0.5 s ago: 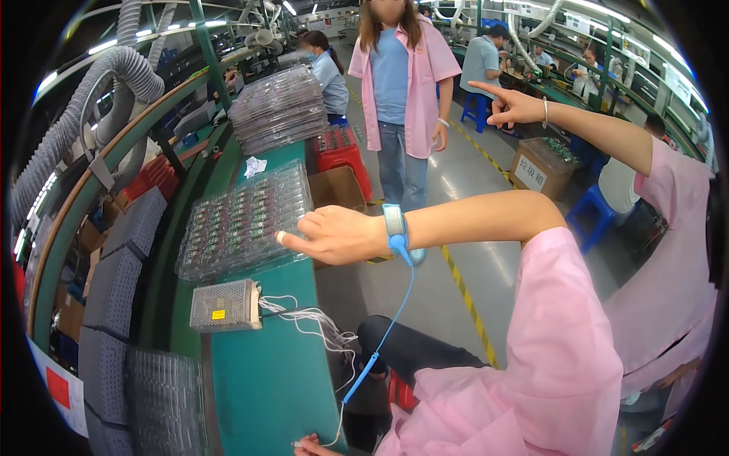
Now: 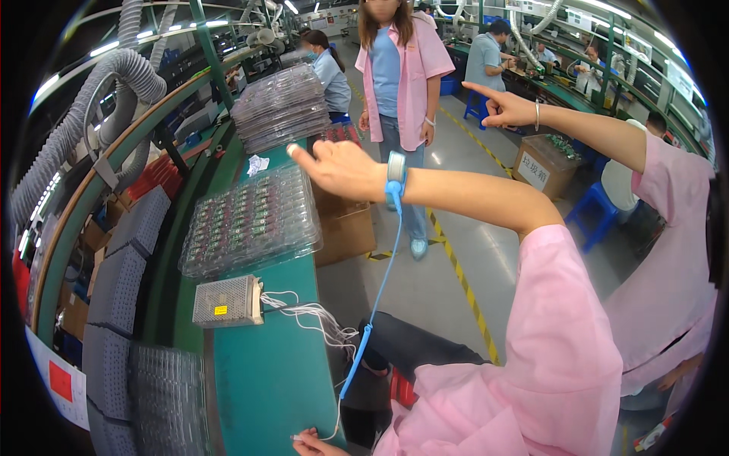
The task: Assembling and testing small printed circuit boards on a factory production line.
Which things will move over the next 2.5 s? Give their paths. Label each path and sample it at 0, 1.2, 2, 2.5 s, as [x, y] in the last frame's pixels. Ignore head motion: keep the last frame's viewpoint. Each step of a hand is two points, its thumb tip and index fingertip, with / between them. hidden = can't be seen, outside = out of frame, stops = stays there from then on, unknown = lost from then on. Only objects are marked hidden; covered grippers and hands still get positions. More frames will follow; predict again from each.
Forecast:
white test cable with connector: [350, 369] [365, 389] [372, 405] [368, 407]
left hand: [299, 435]/[307, 431] [311, 449]/[319, 446] outside/[326, 452] [318, 455]/[324, 452]
right hand: [313, 166]/[300, 148] [326, 328]/[304, 328] [371, 358]/[356, 368] [346, 384]/[327, 394]

